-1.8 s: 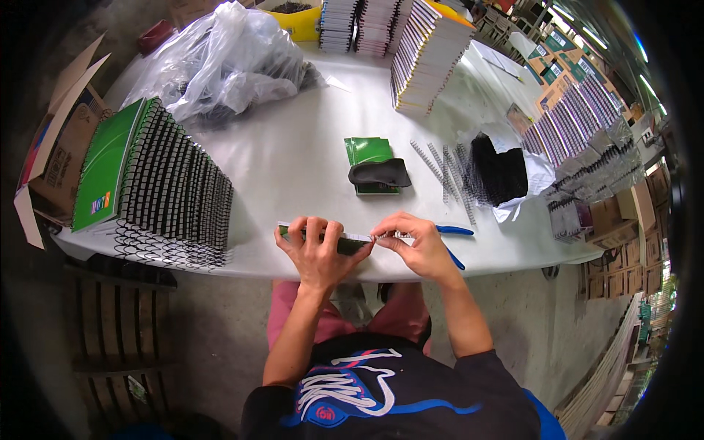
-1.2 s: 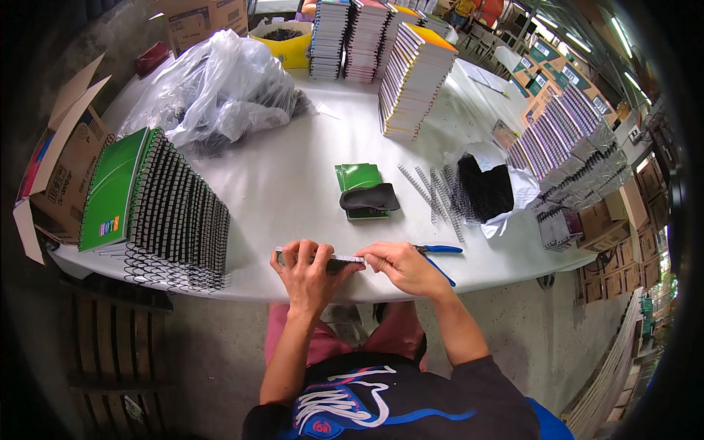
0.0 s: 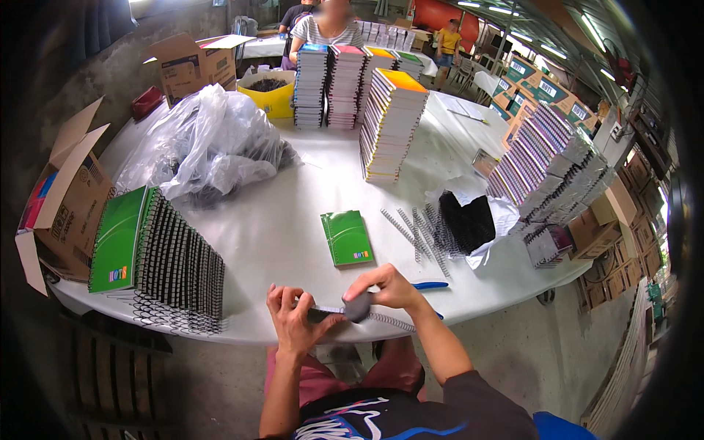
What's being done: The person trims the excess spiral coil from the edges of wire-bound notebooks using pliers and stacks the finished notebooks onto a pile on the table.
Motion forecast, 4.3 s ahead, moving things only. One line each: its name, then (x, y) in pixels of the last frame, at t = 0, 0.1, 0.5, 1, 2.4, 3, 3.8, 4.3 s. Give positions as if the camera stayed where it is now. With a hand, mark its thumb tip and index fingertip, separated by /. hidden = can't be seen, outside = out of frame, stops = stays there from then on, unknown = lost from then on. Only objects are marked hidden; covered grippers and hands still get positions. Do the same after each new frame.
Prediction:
green notebook: (317, 312) (317, 314) (319, 309) (312, 310) (318, 311) (326, 301) (318, 283) (319, 286)
black rubber pad: (357, 306) (351, 312) (369, 307) (336, 310) (311, 285) (345, 235) stops
blue-handled pliers: (428, 293) (428, 293) (428, 293) (428, 293) (428, 293) (428, 293) (422, 295) (347, 309)
black spiral coil: (376, 318) (374, 319) (370, 318) (355, 319) (334, 312) (340, 294) (330, 278) (325, 279)
left hand: (343, 316)/(309, 307) (342, 316)/(309, 306) (343, 313)/(311, 301) (341, 317)/(306, 305) (329, 321)/(279, 285) (295, 293)/(291, 289) (303, 296)/(294, 287) (320, 293)/(309, 286)
right hand: (362, 305)/(348, 298) (359, 304)/(346, 299) (366, 303)/(355, 300) (351, 299)/(334, 298) (319, 287)/(309, 280) (358, 250)/(351, 225) (403, 310)/(414, 282) (348, 329)/(344, 300)

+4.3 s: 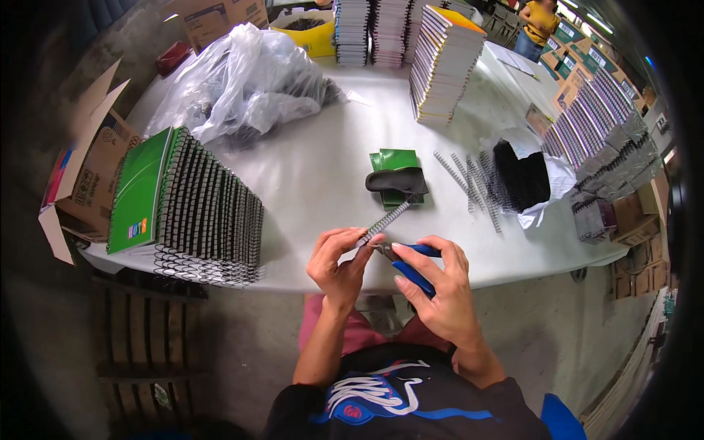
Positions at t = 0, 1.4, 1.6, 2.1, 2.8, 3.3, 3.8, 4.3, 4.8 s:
green notebook: (372, 231) (390, 240) (323, 190) (112, 158) (136, 188) stops
green notebook: (399, 174) (399, 174) (399, 174) (399, 174) (399, 174) (399, 174) (417, 137) (370, 239) (354, 255)
blue-handled pliers: (407, 261) (473, 246) stops
black spiral coil: (381, 224) (384, 216) (280, 157) (225, 170) (158, 190) (161, 181) stops
left hand: (371, 239)/(360, 231) (331, 250)/(318, 217) (233, 389)/(159, 370) (118, 236)/(104, 207) (110, 257)/(106, 212) (198, 413)/(147, 383) (373, 217)/(354, 185) (366, 240)/(373, 234) (396, 256)/(369, 249)
right hand: (400, 282)/(399, 249) (421, 248)/(420, 215) (378, 164)/(369, 126) (87, 155)/(63, 156) (177, 116)/(169, 113) (407, 135)/(425, 124) (417, 133)/(431, 129) (451, 172)/(463, 153) (479, 166)/(470, 151)

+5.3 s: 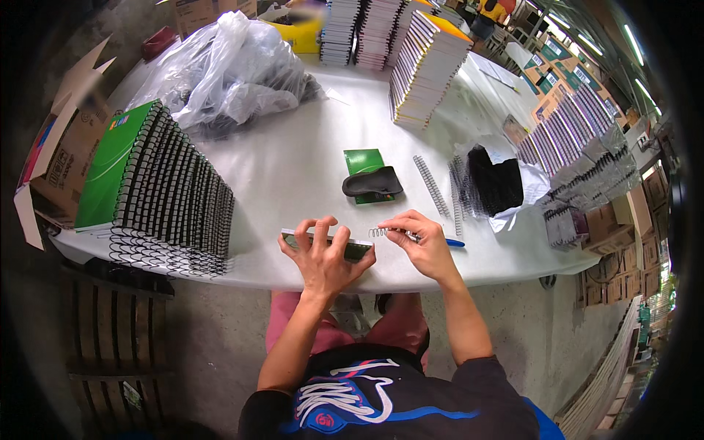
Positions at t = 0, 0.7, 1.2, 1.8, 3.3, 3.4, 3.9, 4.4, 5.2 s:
green notebook: (328, 243) (330, 245) (328, 242) (328, 247) (335, 245) (331, 243) (343, 245) (362, 225) (354, 233)
black rubber pad: (372, 183) (372, 183) (372, 183) (348, 169) (346, 217) (342, 252) (348, 179) (366, 178) (366, 178)
blue-handled pliers: (451, 244) (451, 244) (451, 244) (451, 244) (451, 244) (451, 244) (451, 244) (434, 248) (390, 252)
black spiral coil: (396, 232) (355, 237) (395, 254) (375, 257) (358, 249) (363, 252) (346, 235) (368, 218) (368, 225)
left hand: (368, 248)/(344, 239) (345, 243)/(316, 234) (328, 236)/(315, 232) (339, 250)/(309, 232) (352, 252)/(306, 215) (351, 254)/(302, 218) (329, 231)/(303, 221) (341, 236)/(328, 219) (350, 238)/(342, 231)
right hand: (388, 236)/(382, 225) (346, 247)/(354, 238) (335, 236)/(351, 242) (366, 176)/(359, 165) (356, 220)/(342, 208) (351, 232)/(336, 221) (370, 192)/(363, 172) (425, 259)/(433, 239) (381, 267)/(378, 242)

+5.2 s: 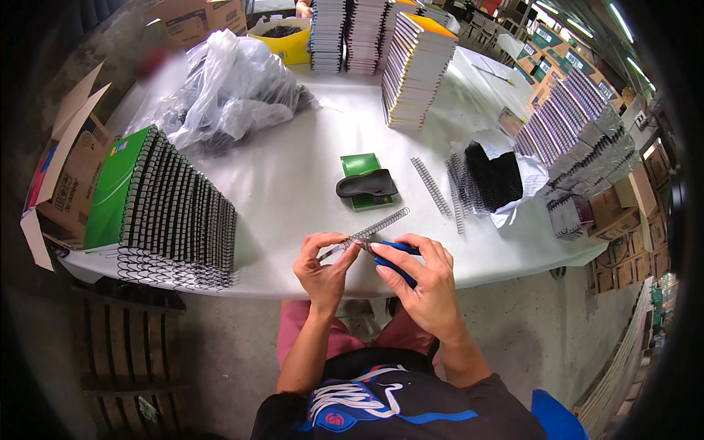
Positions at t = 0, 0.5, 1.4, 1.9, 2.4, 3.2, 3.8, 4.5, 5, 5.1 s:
green notebook: (354, 240) (350, 225) (160, 143) (125, 188) (113, 188) stops
green notebook: (366, 179) (366, 179) hidden hidden (366, 179) (401, 123) (315, 258) stops
blue-handled pliers: (388, 256) (375, 281) hidden hidden (431, 244) stops
black spiral coil: (368, 231) (361, 220) (110, 118) (93, 194) hidden hidden hidden hidden hidden hidden
black spiral coil: (430, 186) (430, 186) (430, 186) (430, 186) (430, 186) (427, 182) (424, 180) (393, 243) (383, 254) (378, 254)
left hand: (351, 245)/(342, 238) (349, 248)/(341, 245) (92, 361)/(58, 342) (86, 243)/(81, 214) (303, 278)/(284, 259) (336, 211)/(315, 175) (327, 262)/(328, 243) (353, 254)/(327, 256) (360, 257)/(328, 256) (364, 260)/(330, 253)
right hand: (381, 272)/(377, 247) (382, 271)/(363, 263) (182, 80)/(195, 45) (132, 142)/(140, 114) (356, 173)/(376, 148) (386, 131)/(394, 115) (423, 190)/(425, 171) (391, 247)/(378, 237) (373, 259)/(367, 257) (369, 255)/(365, 250)

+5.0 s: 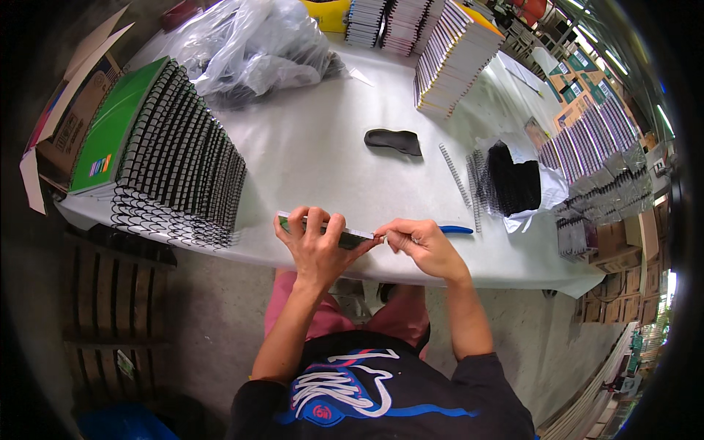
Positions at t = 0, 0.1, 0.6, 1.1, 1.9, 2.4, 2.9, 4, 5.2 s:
green notebook: (327, 230) (328, 229) (328, 231) (332, 238) (339, 234) (355, 236) (357, 233) (349, 205) (343, 194)
black rubber pad: (393, 141) (393, 141) (393, 141) (390, 142) (380, 259) (354, 232) (340, 204) (370, 185) (370, 185)
blue-handled pliers: (451, 232) (451, 232) (451, 232) (451, 232) (451, 232) (451, 232) (451, 232) (381, 238) (377, 258)
black spiral coil: (396, 236) (390, 235) (383, 229) (385, 240) (385, 255) (372, 245) (361, 233) (354, 200) (357, 191)
left hand: (371, 236)/(338, 229) (373, 239)/(341, 227) (364, 235)/(340, 224) (361, 243)/(332, 228) (366, 254)/(333, 231) (365, 245)/(320, 205) (366, 243)/(309, 206) (345, 216)/(331, 216) (357, 217)/(342, 219)
right hand: (385, 239)/(378, 236) (381, 235)/(378, 230) (375, 226)/(371, 229) (406, 155)/(396, 134) (386, 243)/(368, 244) (370, 224)/(350, 218) (355, 205)/(336, 195) (371, 258)/(370, 225) (383, 255)/(365, 246)

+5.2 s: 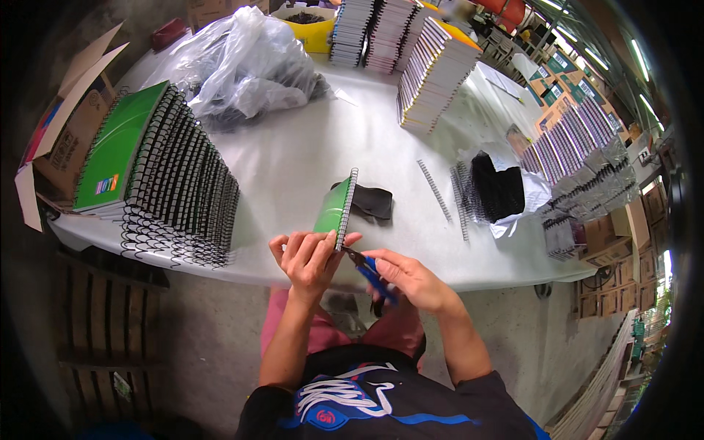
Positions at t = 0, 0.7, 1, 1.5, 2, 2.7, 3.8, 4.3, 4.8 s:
green notebook: (334, 212) (322, 223) (218, 30) (118, 155) (137, 143) (134, 148) (121, 175) (105, 182) (105, 182)
blue-handled pliers: (370, 271) (424, 241) stops
black spiral coil: (348, 209) (300, 205) (189, 36) (107, 167) (177, 127) (180, 142) (147, 178) (136, 186) hidden
stack of green spiral notebooks: (165, 178) (165, 178) (165, 178) (165, 178) (165, 178) (165, 178) (168, 205) (163, 212) (163, 212)
left hand: (349, 233)/(335, 236) (271, 275)/(200, 285) (22, 226)/(11, 211) (127, 228)/(85, 173) (97, 199)/(93, 168) (74, 255)/(82, 196) (200, 265)/(179, 255) (267, 284)/(258, 267) (275, 266)/(258, 259)
right hand: (376, 268)/(358, 261) (353, 186)/(342, 145) outside (73, 137)/(45, 109) (193, 58)/(173, 69) (235, 79)/(216, 88) (252, 240)/(250, 214) (316, 290)/(313, 270) (382, 313)/(368, 296)

